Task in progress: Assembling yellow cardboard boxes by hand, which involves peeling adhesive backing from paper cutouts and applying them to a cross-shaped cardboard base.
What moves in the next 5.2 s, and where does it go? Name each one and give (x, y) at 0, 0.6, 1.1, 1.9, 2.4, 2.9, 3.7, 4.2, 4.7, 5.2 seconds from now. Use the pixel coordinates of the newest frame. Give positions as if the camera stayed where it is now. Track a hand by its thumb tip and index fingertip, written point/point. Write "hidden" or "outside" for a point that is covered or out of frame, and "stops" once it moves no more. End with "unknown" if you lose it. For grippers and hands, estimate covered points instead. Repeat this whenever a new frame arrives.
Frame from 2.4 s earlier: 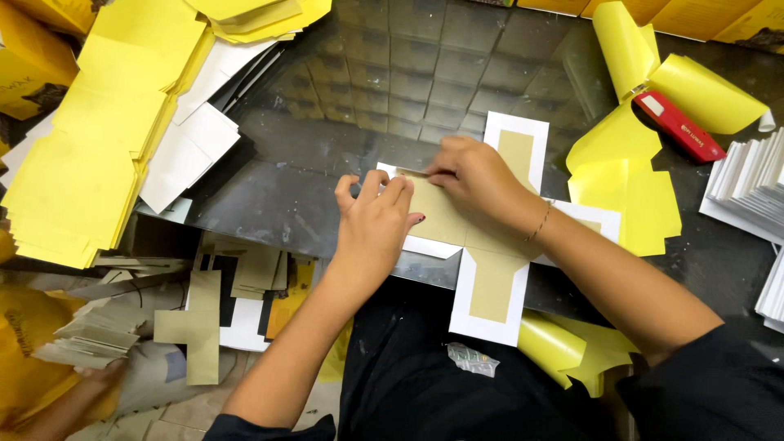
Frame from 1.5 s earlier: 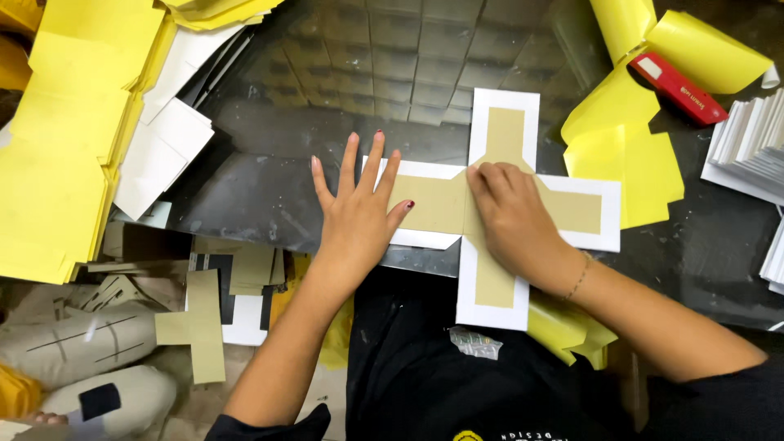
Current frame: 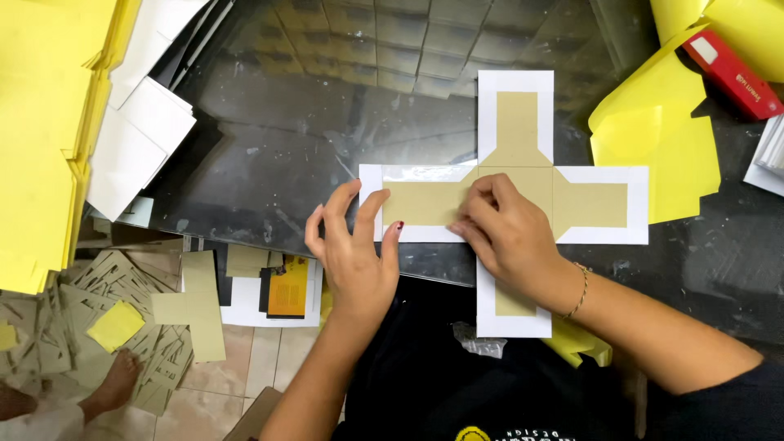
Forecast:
white-covered cardboard cross: (514, 203) (512, 213) (517, 214) (526, 210) (595, 238) (654, 209) outside outside stops
yellow adhesive paper cutout: (37, 123) (37, 123) (37, 123) (37, 123) (37, 123) (37, 123) (37, 123) (37, 123) (18, 123) (11, 131)
left hand: (400, 220)/(385, 193) (392, 209)/(351, 178) (411, 214)/(407, 203) (437, 238)/(402, 166) (518, 282)/(581, 275) (499, 225)/(510, 198) (387, 200)/(400, 188) (387, 209)/(407, 201) (137, 36)/(88, 17) (81, 50)/(93, 77)
right hand: (456, 220)/(469, 219) (492, 249)/(449, 240) (487, 250)/(461, 240) (498, 251)/(460, 238) (698, 278)/(679, 273) (665, 331)/(671, 282) outside unknown

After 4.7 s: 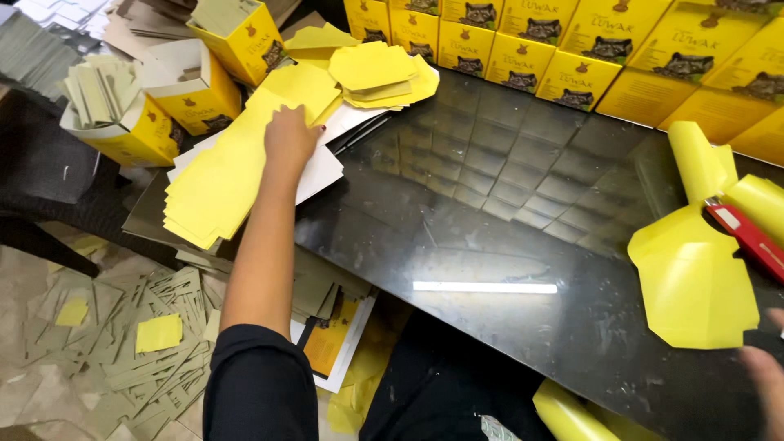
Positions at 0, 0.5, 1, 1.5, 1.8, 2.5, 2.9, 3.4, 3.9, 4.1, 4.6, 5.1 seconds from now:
yellow adhesive paper cutout: (243, 153) (241, 155) (378, 265) (369, 254) (412, 224) (403, 231) (411, 232) (421, 244) (422, 254) (426, 253) (469, 237) (566, 358)
plain tan cardboard cross: hidden hidden hidden hidden (290, 297) (305, 281) (281, 278) (258, 210) (564, 276) (598, 296) stops
glossy yellow peeled backing sheet: (692, 279) (692, 279) (692, 279) (692, 279) (692, 279) (692, 279) (692, 279) (692, 279) (692, 279) (717, 282) (736, 313) (736, 313)
left hand: (323, 125)/(301, 111) (293, 125)/(293, 140) (435, 341)/(452, 327) (331, 312)/(324, 306) (321, 314)/(294, 290) (337, 314)/(306, 291) (298, 321)/(270, 321) (322, 303)/(243, 254) (493, 334)/(483, 272) (455, 286)/(426, 231) (450, 288)/(453, 266) (494, 308)/(479, 220)
right hand: (744, 349)/(762, 314) (503, 356)/(493, 315) (466, 318)/(474, 262) (398, 296)/(402, 244) (433, 265)/(454, 220) (420, 270)/(431, 226) (418, 267)/(432, 225) (497, 276)/(503, 236) (647, 329)/(667, 293) (706, 341)/(708, 320) (542, 340)/(561, 270) (579, 328)/(584, 294)

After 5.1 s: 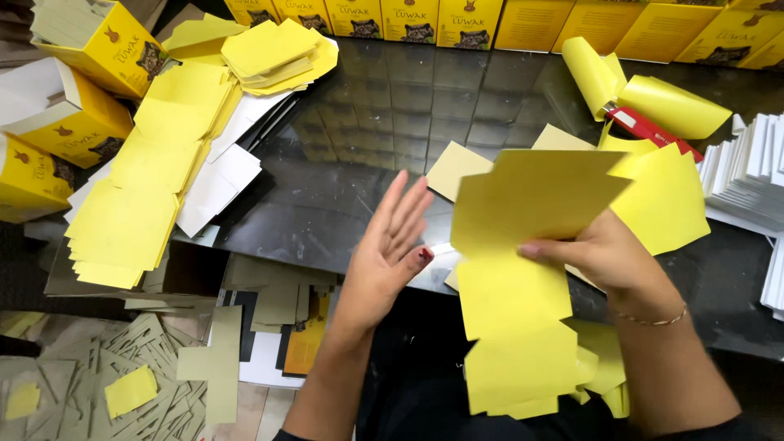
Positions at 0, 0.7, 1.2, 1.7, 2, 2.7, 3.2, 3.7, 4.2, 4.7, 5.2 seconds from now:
yellow adhesive paper cutout: (517, 282) (488, 318) (496, 311) (505, 316) (505, 348) (511, 353) (511, 355) (515, 341) (531, 292) (528, 261) (523, 259)
left hand: (427, 250)/(401, 173) (428, 287)/(425, 255) (443, 294)/(441, 269) (449, 305)/(440, 272) (444, 291)/(444, 271) (454, 297)/(453, 279) (452, 297)/(454, 279) (455, 292)/(448, 268) (405, 245)/(411, 236) (404, 245)/(408, 242) (392, 252)/(393, 248)
right hand: (523, 251)/(520, 219) (439, 272)/(436, 267) (447, 283)/(444, 278) (454, 286)/(448, 290) (458, 287)/(452, 286) (465, 295)/(456, 296) (466, 296)/(456, 297) (460, 277)/(453, 279) (430, 239)/(427, 247) (435, 238)/(438, 245) (453, 229)/(458, 243)

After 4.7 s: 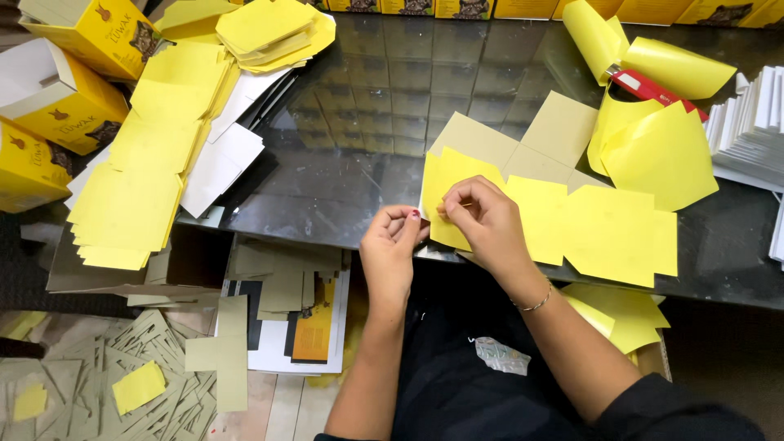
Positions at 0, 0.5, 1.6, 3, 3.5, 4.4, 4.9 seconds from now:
yellow adhesive paper cutout: (541, 220) (534, 221) (497, 216) (489, 218) (452, 193) (466, 239) (478, 221)
plain tan cardboard cross: (537, 172) (537, 172) (537, 172) (644, 100) (527, 208) (542, 197) (551, 182)
left hand: (414, 214)/(417, 211) (400, 223)/(401, 219) (325, 166)/(350, 159) (444, 230)/(447, 215) (437, 222)/(441, 215) (452, 230)/(459, 222) (467, 228)/(460, 213)
right hand: (447, 204)/(450, 210) (461, 197)/(468, 211) (479, 222)/(467, 209) (520, 64)/(520, 74) (484, 160)/(497, 132) (496, 235)/(451, 188) (491, 209)/(476, 180)

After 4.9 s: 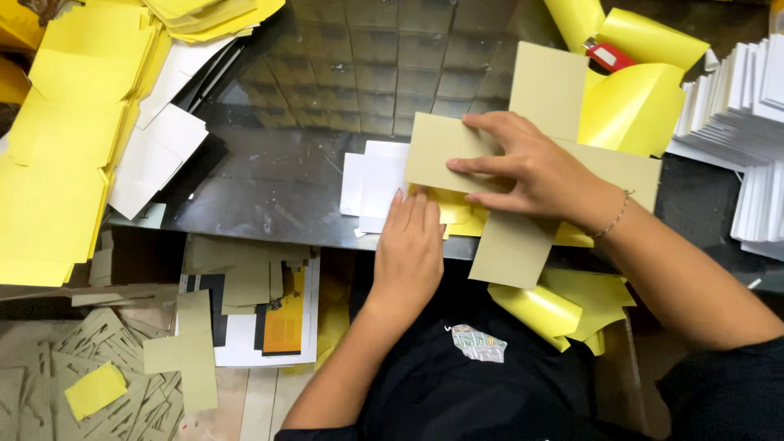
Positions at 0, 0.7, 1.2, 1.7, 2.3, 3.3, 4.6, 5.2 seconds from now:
yellow adhesive paper cutout: (456, 211) (433, 137) (433, 141) (432, 141) (432, 143) (431, 141) (429, 141) (441, 210)
plain tan cardboard cross: (533, 169) (488, 172) (477, 173) (475, 174) (476, 174) (471, 175) (467, 176) (486, 179)
left hand: (444, 219)/(436, 202) (432, 226)/(436, 218) (423, 237)/(437, 222) (423, 239)/(438, 222) (421, 239)/(437, 223) (423, 239)/(434, 224) (419, 248)/(435, 222) (393, 197)/(415, 160)
right hand: (469, 198)/(453, 167) (442, 214)/(420, 178) (434, 215)/(412, 180) (435, 215)/(411, 179) (433, 217)/(412, 182) (431, 218)/(412, 186) (427, 213)/(405, 183) (434, 206)/(416, 184)

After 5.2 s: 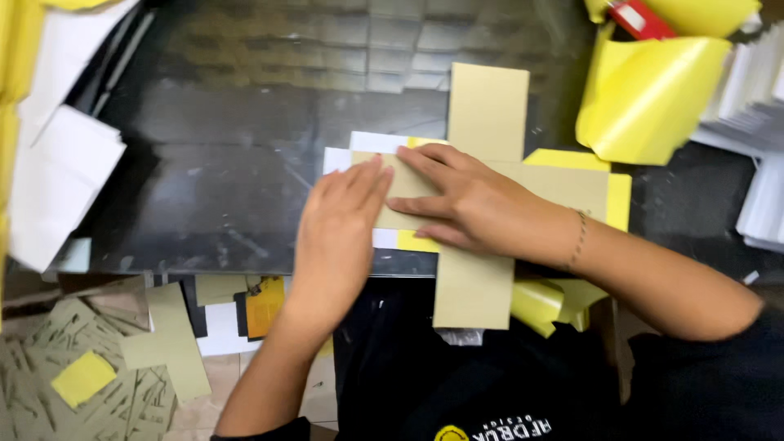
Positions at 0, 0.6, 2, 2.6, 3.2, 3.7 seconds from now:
yellow adhesive paper cutout: (426, 233) (565, 236) (578, 238) (580, 239) (500, 200) (484, 199)
plain tan cardboard cross: (480, 198) (513, 188) (510, 183) (506, 183) (493, 195) (483, 196)
left hand: (368, 216)/(392, 171) (532, 208)/(534, 161) (580, 241)/(585, 165) (583, 242)/(585, 161) (330, 199)/(356, 181) (340, 224)/(377, 193)
right hand: (418, 229)/(395, 202) (628, 241)/(654, 194) (609, 250)/(643, 189) (604, 250)/(638, 190) (599, 248)/(619, 195) (639, 224)/(642, 192)

